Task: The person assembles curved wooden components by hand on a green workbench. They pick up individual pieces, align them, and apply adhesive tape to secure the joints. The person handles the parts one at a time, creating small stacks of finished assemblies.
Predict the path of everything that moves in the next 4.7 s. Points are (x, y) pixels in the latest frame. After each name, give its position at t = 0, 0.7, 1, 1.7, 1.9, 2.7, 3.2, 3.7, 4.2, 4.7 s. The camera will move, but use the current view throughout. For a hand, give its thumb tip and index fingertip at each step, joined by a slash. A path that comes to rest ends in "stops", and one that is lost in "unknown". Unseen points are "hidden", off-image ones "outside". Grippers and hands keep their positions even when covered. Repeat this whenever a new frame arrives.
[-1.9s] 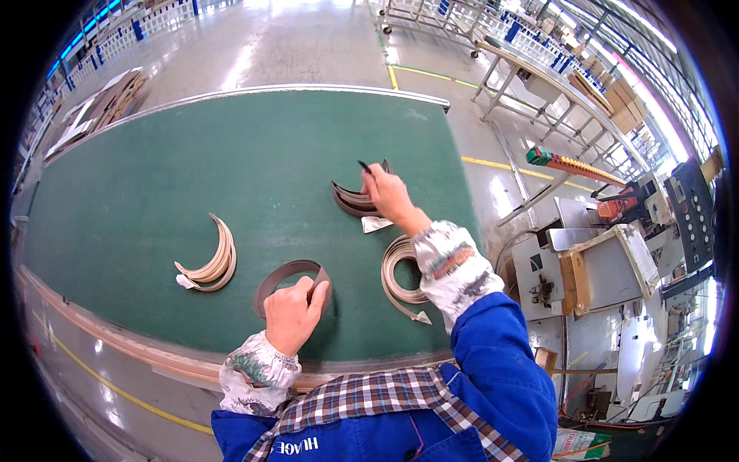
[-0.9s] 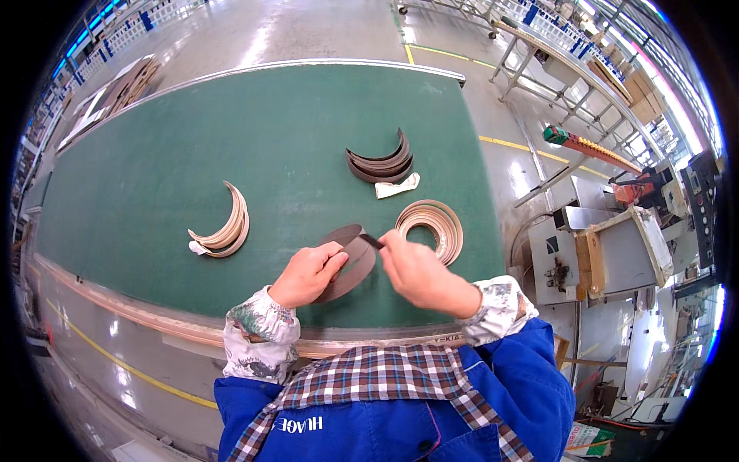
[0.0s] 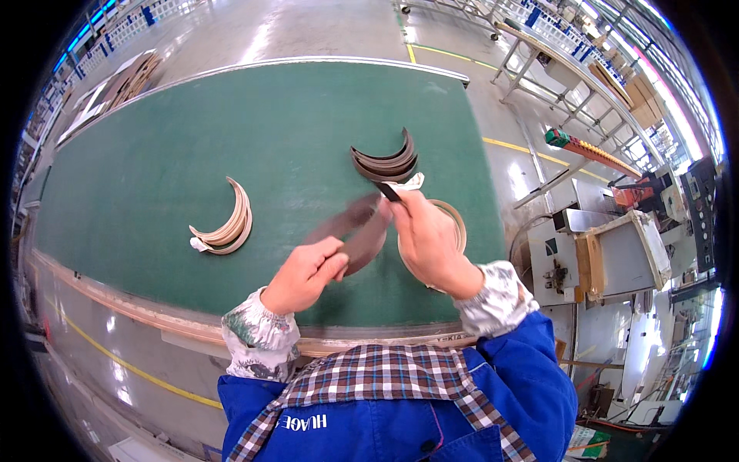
dark brown edge-banding coil: (356, 234) (341, 247) (334, 250) (278, 209) (271, 216) (308, 224) (358, 240) (340, 230) (347, 228) (353, 241)
knife blade with white handle: (389, 193) (335, 190) (357, 202) (326, 187) (359, 131) (352, 228) (443, 188) (352, 238) (357, 240) (342, 192)
short dark brown curved strip: hidden hidden hidden (355, 168) (382, 126) hidden hidden hidden hidden hidden
left hand: (342, 255)/(337, 267) (344, 261)/(334, 266) (326, 237)/(311, 249) (295, 223)/(286, 242) (309, 227)/(297, 244) (344, 247)/(328, 254) (334, 249)/(324, 263) (336, 250)/(333, 261) (341, 245)/(340, 256) (340, 255)/(340, 268)
right hand: (391, 214)/(392, 206) (342, 201)/(347, 198) (365, 220)/(367, 199) (328, 191)/(335, 180) (367, 139)/(372, 135) (346, 242)/(346, 233) (431, 201)/(432, 200) (366, 252)/(364, 238) (370, 259)/(367, 242) (356, 202)/(354, 194)

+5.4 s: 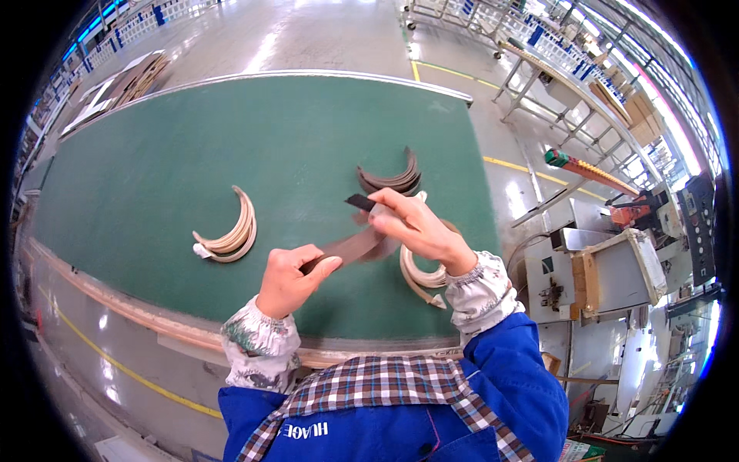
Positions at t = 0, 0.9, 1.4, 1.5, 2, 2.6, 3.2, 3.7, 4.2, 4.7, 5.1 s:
dark brown edge-banding coil: (350, 247) (272, 226) (299, 235) (306, 235) (368, 234) (341, 247) (336, 231) (345, 256) (332, 241) (268, 217) (299, 235)
knife blade with white handle: (363, 203) (365, 144) (386, 158) (384, 167) (446, 191) (353, 252) (356, 261) (350, 213) (368, 207) (339, 193) (378, 171)
short dark brown curved strip: hidden (384, 149) (388, 178) hidden hidden hidden hidden hidden hidden hidden hidden
short dark brown curved strip: hidden hidden hidden hidden hidden hidden hidden hidden hidden (364, 185) (392, 169)
left hand: (336, 261)/(324, 270) (302, 234)/(295, 246) (324, 246)/(313, 258) (328, 247)/(317, 258) (334, 257)/(323, 271) (338, 265)/(334, 275) (338, 256)/(335, 268) (348, 283)/(346, 294) (336, 249)/(320, 257) (303, 230)/(295, 247) (341, 256)/(328, 262)
right hand: (374, 222)/(369, 207) (366, 159)/(374, 156) (378, 170)/(384, 167) (371, 180)/(374, 176) (428, 202)/(421, 199) (369, 269)/(360, 243) (378, 281)/(363, 255) (357, 226)/(353, 223) (375, 227)/(377, 211) (344, 206)/(353, 201) (379, 178)/(385, 176)

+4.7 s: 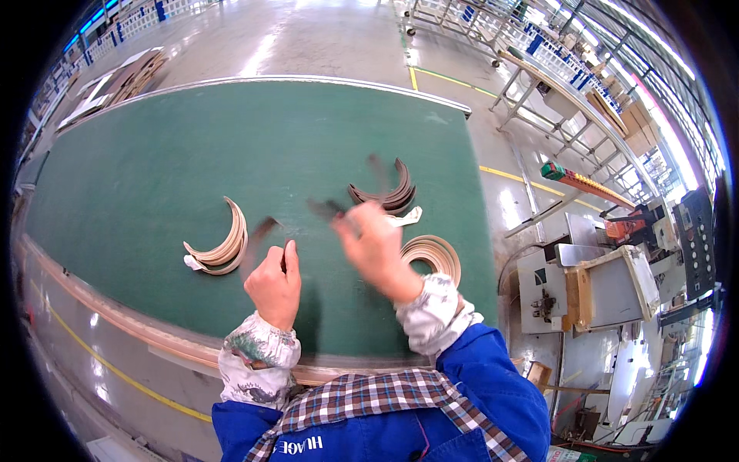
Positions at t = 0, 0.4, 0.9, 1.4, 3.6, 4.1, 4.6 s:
dark brown edge-banding coil: (261, 233) (293, 251) (313, 241) (356, 259) (301, 239) (318, 230) hidden
knife blade with white handle: (335, 210) (374, 184) (363, 255) (407, 219) (377, 176) (386, 188) (491, 272)
short dark brown curved strip: (360, 202) (389, 182) hidden hidden hidden hidden hidden
left hand: (296, 247)/(289, 264) (335, 274)/(322, 280) (359, 282)/(345, 284) (322, 275)/(309, 287) (301, 251)/(297, 255) (314, 241)/(312, 232) (406, 176)/(393, 175)
right hand: (339, 223)/(349, 219) (375, 191)/(381, 189) (358, 267)/(358, 273) (405, 229)/(408, 225) (383, 189)/(376, 181) (383, 192)/(385, 190) (482, 266)/(474, 264)

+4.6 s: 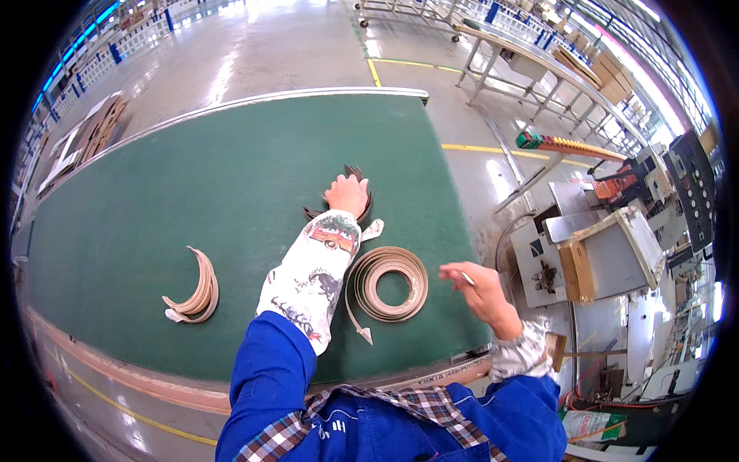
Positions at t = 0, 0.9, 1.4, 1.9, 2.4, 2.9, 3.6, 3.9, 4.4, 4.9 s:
knife blade with white handle: (465, 277) (437, 282) (442, 294) stops
stack of dark brown curved strips: (346, 202) (240, 303) (248, 302) stops
beige edge-banding coil: (391, 284) (391, 284) (387, 297) (387, 293) (394, 313) (421, 314) (426, 321) (421, 316) (406, 313) (376, 328)
left hand: (365, 181)/(352, 182) (284, 286)/(259, 253) (332, 333)/(332, 331) (312, 337)/(311, 333) (374, 348)/(368, 303) (355, 345)/(351, 332) (326, 324)/(320, 332) (332, 334)/(329, 333) (336, 330)/(332, 334) (347, 359)/(352, 360)
right hand: (454, 273)/(447, 270) (433, 283)/(434, 278) (397, 318)/(396, 297) (372, 318)/(374, 286) (376, 344)/(382, 334) (372, 363)/(368, 346) (375, 317)/(374, 308) (348, 354)/(353, 332) (407, 308)/(421, 266) (373, 352)/(375, 331)

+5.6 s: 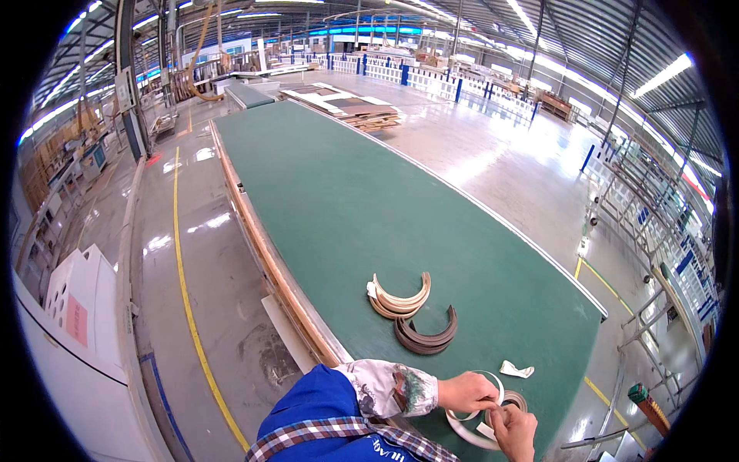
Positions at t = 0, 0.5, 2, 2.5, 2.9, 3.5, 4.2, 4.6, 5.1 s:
beige edge-banding coil: (499, 416) (503, 412) (508, 410) (508, 409) (489, 410) (494, 413) (489, 411) (480, 414) (477, 415)
curled beige strips with taped tip: hidden hidden hidden hidden hidden hidden hidden (589, 359) (517, 338)
left hand: (494, 408)/(488, 403) (505, 396)/(501, 400) (471, 416)/(475, 414) (476, 427)/(478, 423) (482, 413)/(483, 409) (480, 429)/(477, 426) (496, 422)/(488, 420) (493, 425)/(482, 423) (487, 439)/(477, 433)
right hand: (494, 414)/(500, 415) (533, 410)/(528, 411) (570, 415)/(570, 420) (482, 436)/(494, 433) (516, 448)/(527, 451) (499, 445)/(501, 441) (498, 421)/(505, 422) (574, 358)/(582, 364) (493, 352)/(509, 336)

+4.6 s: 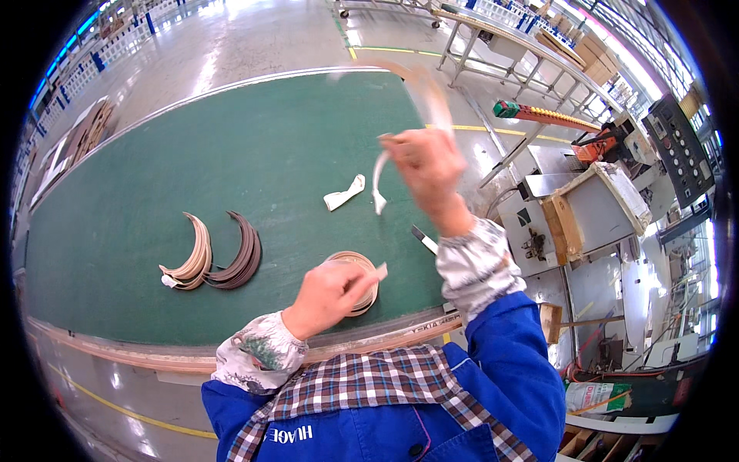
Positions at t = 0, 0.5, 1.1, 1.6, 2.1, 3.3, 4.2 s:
curled beige strips with taped tip: (404, 133) (305, 178) stops
left hand: (373, 280)/(362, 285) (385, 292)/(372, 293) (382, 288)/(368, 293) (381, 290)/(362, 295) (380, 291)/(362, 296) (360, 271)/(355, 277) (357, 250)/(350, 261)
right hand: (386, 144)/(403, 143) (308, 205)/(306, 178) outside outside outside (426, 239)/(417, 222) (358, 271)/(366, 265)

